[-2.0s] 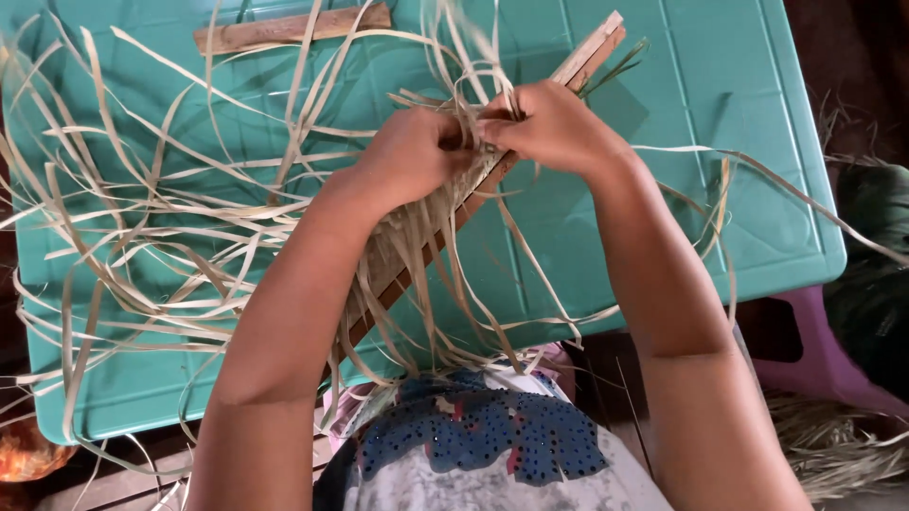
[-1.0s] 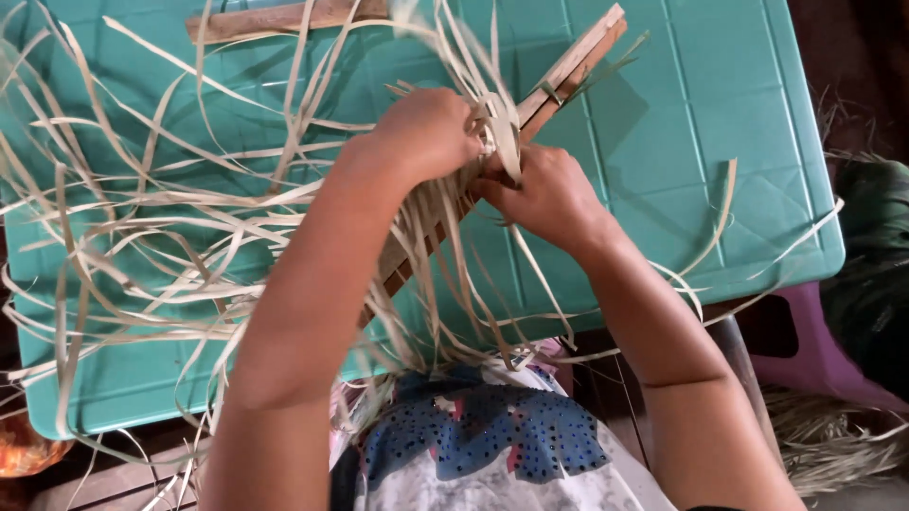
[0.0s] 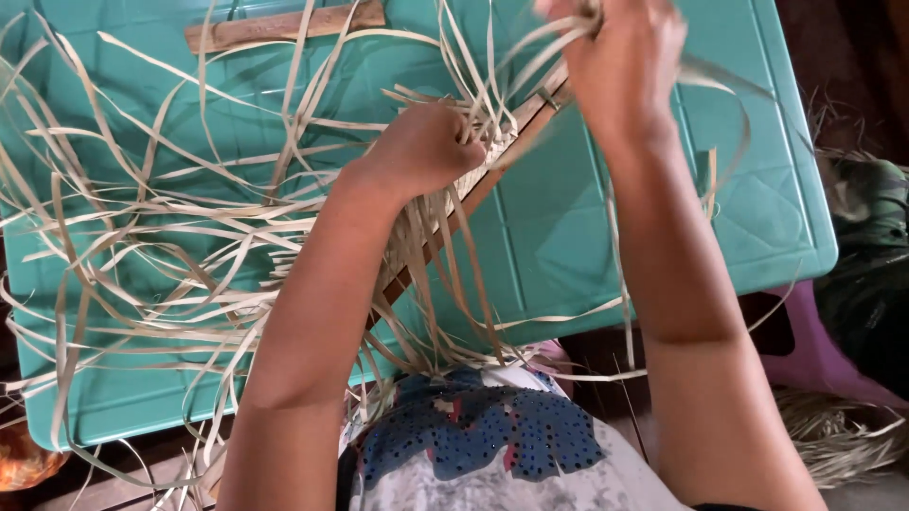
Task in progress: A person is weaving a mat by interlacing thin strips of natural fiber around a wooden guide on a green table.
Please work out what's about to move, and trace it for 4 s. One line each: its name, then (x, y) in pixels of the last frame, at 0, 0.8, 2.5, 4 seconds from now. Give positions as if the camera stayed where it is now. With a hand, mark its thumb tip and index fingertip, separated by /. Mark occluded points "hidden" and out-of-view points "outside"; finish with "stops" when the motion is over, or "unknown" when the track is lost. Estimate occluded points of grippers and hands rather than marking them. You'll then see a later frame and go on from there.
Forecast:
left hand: (475, 152)/(437, 152) (482, 159)/(488, 151) (496, 150)/(452, 155) (500, 167)/(460, 144)
right hand: (564, 21)/(574, 22) (507, 145)/(509, 148) (733, 142)/(773, 87) (517, 134)/(499, 134)

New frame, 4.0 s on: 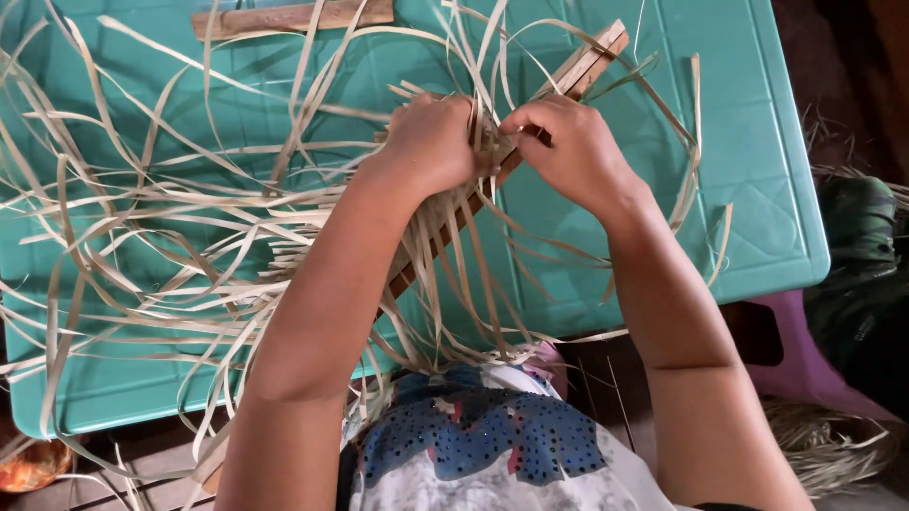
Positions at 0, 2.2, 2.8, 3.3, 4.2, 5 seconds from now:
pale fiber strips of a partly woven mat: (447, 202) (447, 183) (438, 185) (460, 205) (452, 176) (447, 186)
left hand: (506, 167)/(466, 143) (438, 65)/(447, 67) outside/(327, 90) (515, 127)/(491, 111) (469, 143)/(462, 154) (466, 149)/(460, 158)

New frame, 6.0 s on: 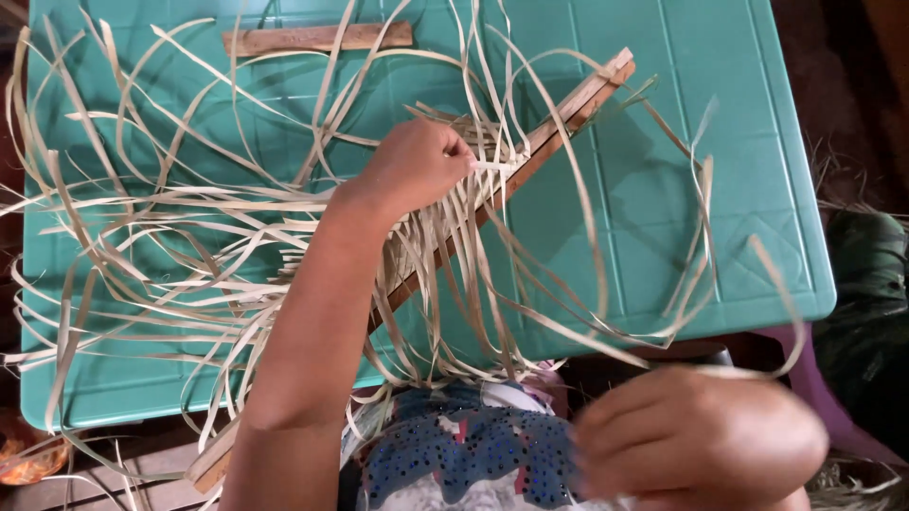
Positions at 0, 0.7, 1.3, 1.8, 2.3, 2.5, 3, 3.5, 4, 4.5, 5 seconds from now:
left hand: (466, 163)/(456, 188) (468, 163)/(469, 181) (469, 167)/(467, 179) (466, 168)/(456, 186) (478, 167)/(465, 188) (480, 166)/(467, 185) (480, 161)/(464, 181) (480, 163)/(453, 173) (496, 167)/(462, 182) stops
right hand: (583, 457)/(546, 418) (514, 161)/(516, 174) (491, 145)/(516, 159) (491, 133)/(508, 143) (511, 197)/(523, 189) (526, 177)/(536, 174) (508, 210)/(537, 208) (563, 57)/(566, 49) (497, 121)/(528, 131) (496, 207)/(504, 196) (497, 217)/(503, 235)

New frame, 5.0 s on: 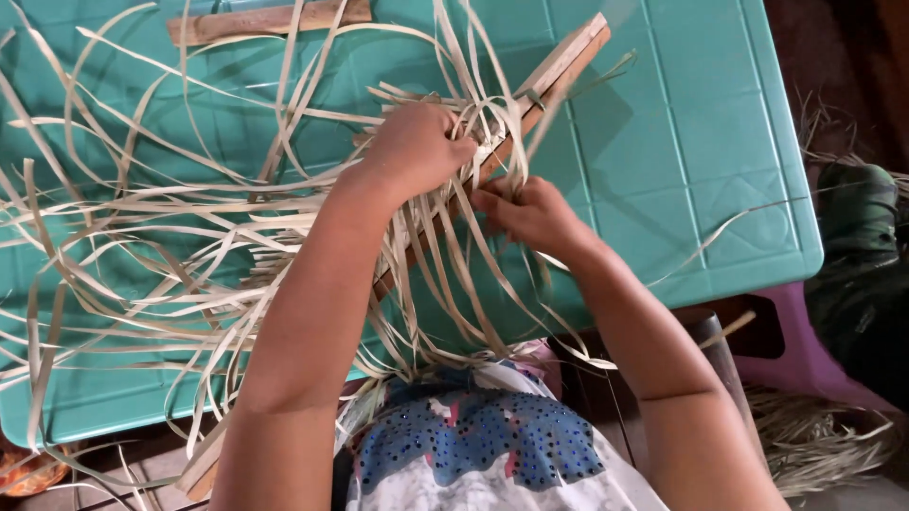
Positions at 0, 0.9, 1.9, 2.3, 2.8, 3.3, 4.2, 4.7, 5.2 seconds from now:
pale fiber strips of a partly woven mat: (429, 199) (433, 203) (434, 201) (436, 199) (438, 203) (435, 199) (446, 196) stops
left hand: (463, 145)/(437, 166) (464, 148)/(435, 155) (478, 142)/(446, 163) (484, 143)/(448, 159) (483, 150)/(460, 164) (477, 159)/(462, 167) (478, 167)/(455, 111) (491, 155)/(454, 121) (490, 161)/(458, 118)
right hand: (472, 199)/(481, 217) (544, 48)/(543, 44) (493, 174)/(493, 171) (621, 153)/(605, 117) (471, 129)/(514, 119) unknown

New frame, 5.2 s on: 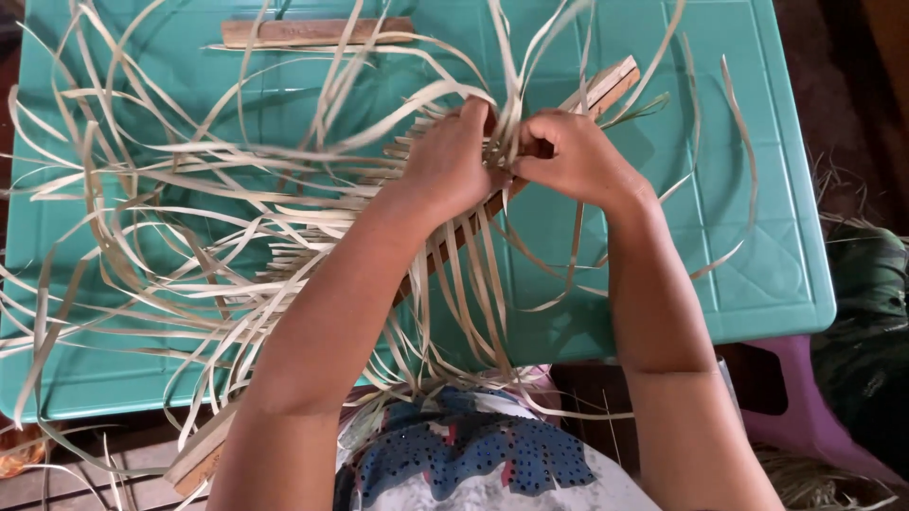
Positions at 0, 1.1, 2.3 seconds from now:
pale fiber strips of a partly woven mat: (466, 213) (449, 201) (466, 198)
left hand: (516, 180)/(489, 136) (509, 130)/(455, 173) (494, 154)/(467, 168)

